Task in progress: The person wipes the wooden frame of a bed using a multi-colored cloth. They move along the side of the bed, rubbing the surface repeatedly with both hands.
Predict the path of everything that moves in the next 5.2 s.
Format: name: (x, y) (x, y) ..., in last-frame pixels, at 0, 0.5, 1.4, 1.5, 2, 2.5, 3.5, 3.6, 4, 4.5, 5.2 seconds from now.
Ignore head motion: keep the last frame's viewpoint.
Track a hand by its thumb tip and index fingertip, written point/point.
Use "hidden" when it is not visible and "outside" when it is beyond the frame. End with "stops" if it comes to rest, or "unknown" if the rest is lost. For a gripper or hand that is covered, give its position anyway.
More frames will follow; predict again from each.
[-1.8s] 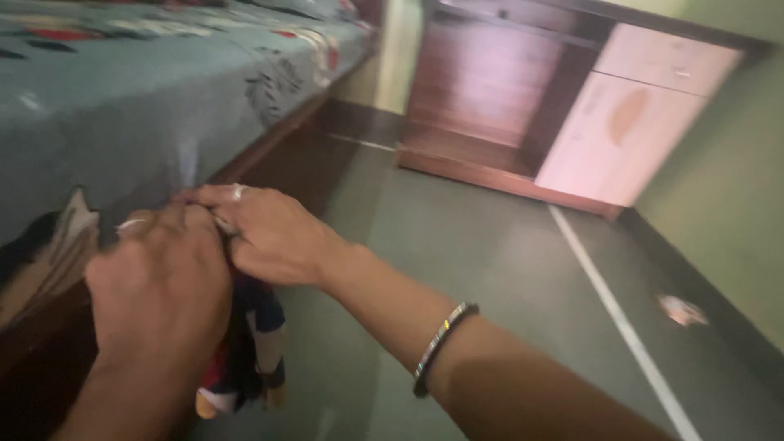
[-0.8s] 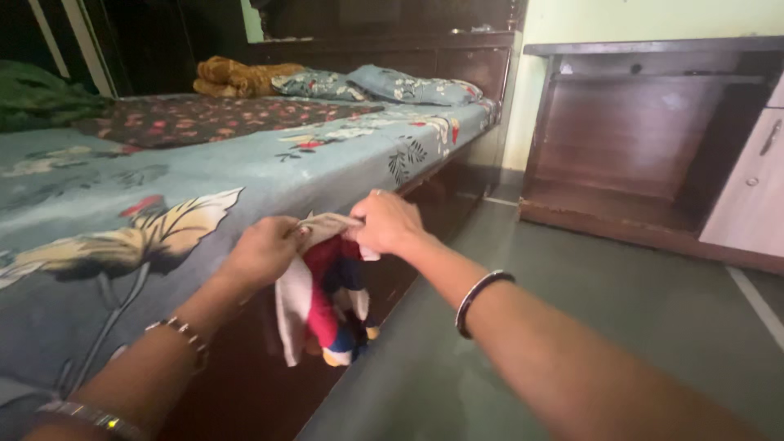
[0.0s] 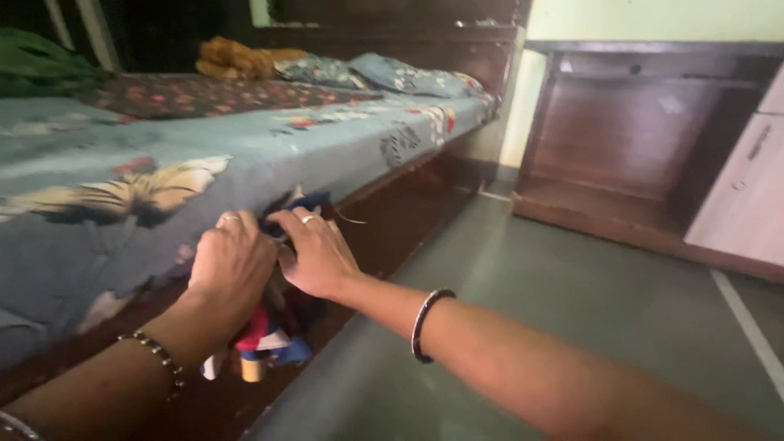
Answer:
multi-colored striped cloth: (272, 294) (348, 274) (399, 219) (400, 221) (385, 236) (237, 326) (161, 371) (194, 351) (36, 440) outside outside
left hand: (250, 274)/(241, 251) (333, 247)/(322, 215) (387, 209)/(384, 186) (388, 210)/(384, 184) (373, 220)/(376, 188) (209, 313)/(215, 253) (134, 358)/(113, 298) (163, 339)/(143, 285) outside outside outside
right hand: (281, 249)/(270, 218) (358, 247)/(340, 206) (396, 199)/(397, 182) (394, 201)/(397, 184) (388, 203)/(386, 185) (238, 305)/(235, 245) (152, 322)/(143, 284) (180, 301)/(177, 271) (1, 373)/(15, 337) outside outside

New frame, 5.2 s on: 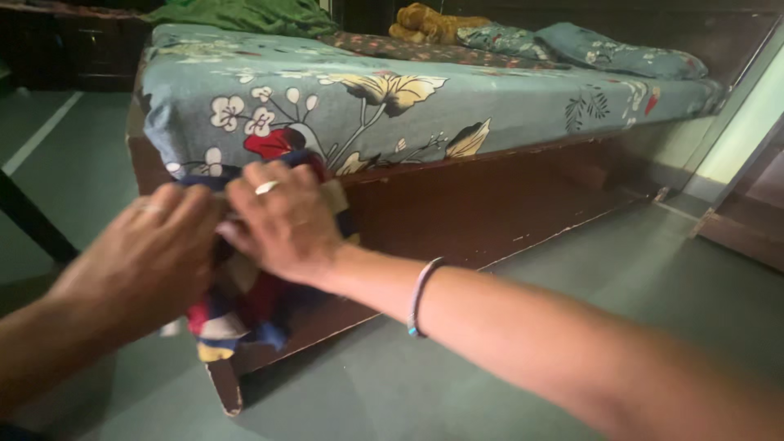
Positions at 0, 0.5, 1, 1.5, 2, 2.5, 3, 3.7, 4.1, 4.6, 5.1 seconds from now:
multi-colored striped cloth: (245, 272) (329, 250) (285, 257) (302, 263) (263, 284) (295, 247) (303, 320) (323, 234) (262, 271) (482, 305) (347, 234)
left hand: (195, 267)/(196, 226) (293, 263)/(299, 205) (222, 271)/(270, 200) (262, 260)/(275, 199) (223, 336)/(267, 269) (294, 268)/(291, 184) (265, 313)/(310, 270) (254, 242)/(272, 183) (221, 229)/(231, 199) (460, 183)/(431, 161) (307, 97)/(298, 118)
right hand: (225, 227)/(238, 195) (336, 212)/(330, 179) (286, 229)/(296, 191) (293, 215)/(299, 189) (265, 286)/(278, 253) (280, 179)/(288, 158) (326, 268)/(336, 246) (297, 186)/(299, 170) (285, 214)/(283, 196) (535, 149)/(534, 145) (420, 91)/(413, 108)

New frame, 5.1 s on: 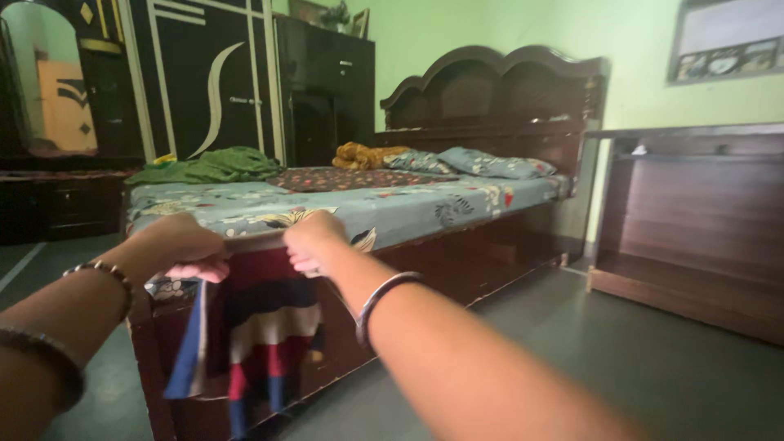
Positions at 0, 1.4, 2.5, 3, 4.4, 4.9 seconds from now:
multi-colored striped cloth: (251, 328) (315, 285) (232, 327) (188, 351) (185, 351) (280, 323)
left hand: (225, 249)/(219, 261) (283, 252)/(279, 244) (220, 314)/(182, 270) (172, 343)/(161, 300) (173, 345)/(169, 300) (287, 316)/(255, 280)
right hand: (291, 237)/(289, 246) (326, 262)/(312, 226) (247, 300)/(232, 262) (182, 317)/(180, 293) (182, 330)/(188, 298) (274, 298)/(283, 270)

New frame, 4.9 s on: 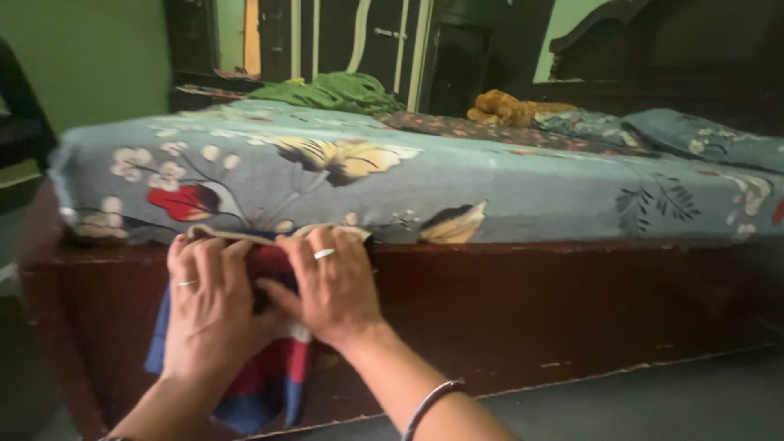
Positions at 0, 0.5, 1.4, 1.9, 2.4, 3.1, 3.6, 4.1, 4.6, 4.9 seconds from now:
multi-colored striped cloth: (263, 325) (414, 306) (236, 314) (160, 362) (108, 392) (103, 376) outside (134, 324) (219, 438) (266, 403)
left hand: (286, 311)/(242, 242) (461, 286)/(437, 233) (228, 305)/(232, 224) (67, 368)/(78, 297) outside/(17, 382) (11, 420)/outside outside (36, 363)/outside outside outside
right hand: (261, 281)/(288, 236) (460, 249)/(464, 228) (248, 259)/(265, 238) (148, 325)/(115, 283) outside (39, 365)/outside outside (93, 332)/outside (195, 439)/outside (256, 392)/(231, 404)

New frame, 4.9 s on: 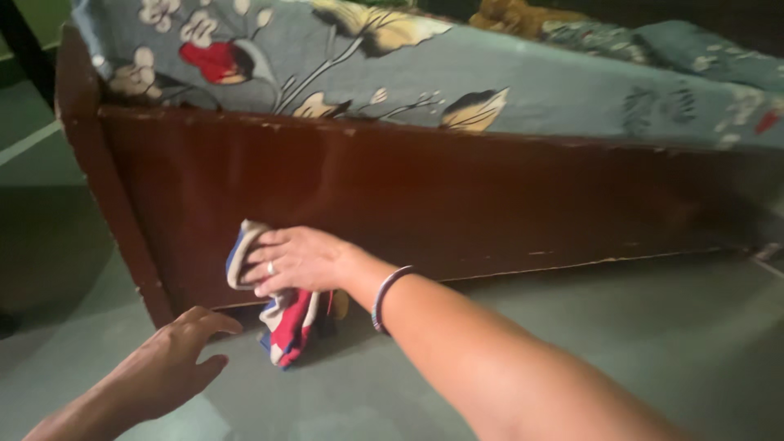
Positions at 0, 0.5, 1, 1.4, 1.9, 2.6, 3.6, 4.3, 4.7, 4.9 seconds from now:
multi-colored striped cloth: (279, 300) (263, 237) (217, 236) (358, 227) (376, 378) (376, 378) (373, 383) (571, 376) (711, 314) (681, 194)
left hand: (223, 362)/(234, 327) (194, 214)/(207, 190) (190, 235)/(177, 191) (328, 230)/(298, 189) (331, 275)/(326, 248) (257, 274)/(273, 228) (363, 362)/(347, 358) (553, 92)/(530, 89) outside outside
right hand: (280, 282)/(257, 291) (246, 227)/(200, 179) (212, 241)/(162, 171) (348, 108)/(337, 119) (362, 202)/(346, 196) (350, 247)/(340, 226) (389, 371)/(367, 339) (738, 204)/(582, 169) outside outside

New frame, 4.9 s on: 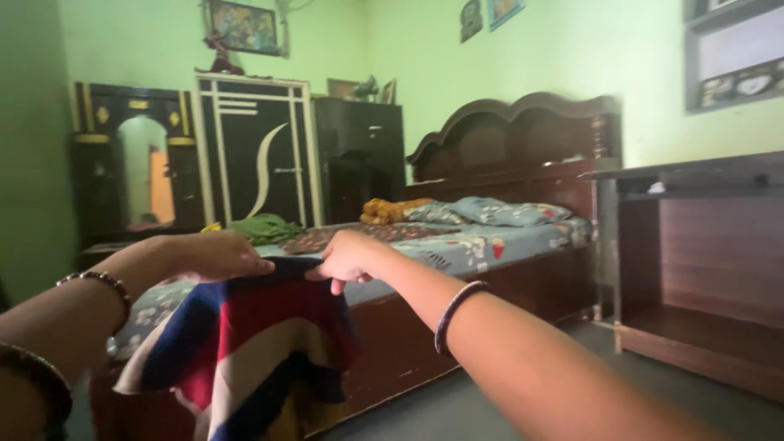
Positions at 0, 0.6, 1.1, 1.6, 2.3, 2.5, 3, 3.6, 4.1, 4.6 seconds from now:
multi-colored striped cloth: (255, 343) (329, 326) (307, 333) (310, 336) (165, 370) (146, 378) (129, 387) (140, 378) (166, 367) (265, 341)
left hand: (273, 271)/(246, 283) (305, 274)/(292, 282) (290, 297)/(287, 292) (312, 323)/(308, 303) (165, 356)/(156, 326) (145, 361)/(136, 332) (134, 364)/(123, 342) (139, 364)/(126, 336) (152, 362)/(135, 336) (271, 323)/(255, 305)
right hand: (307, 276)/(327, 282) (343, 256)/(348, 258) (314, 305)/(315, 285) (316, 327)/(316, 302) (183, 370)/(175, 324) (166, 371)/(154, 327) (163, 377)/(142, 340) (167, 374)/(150, 332) (191, 340)/(177, 323) (284, 328)/(275, 302)

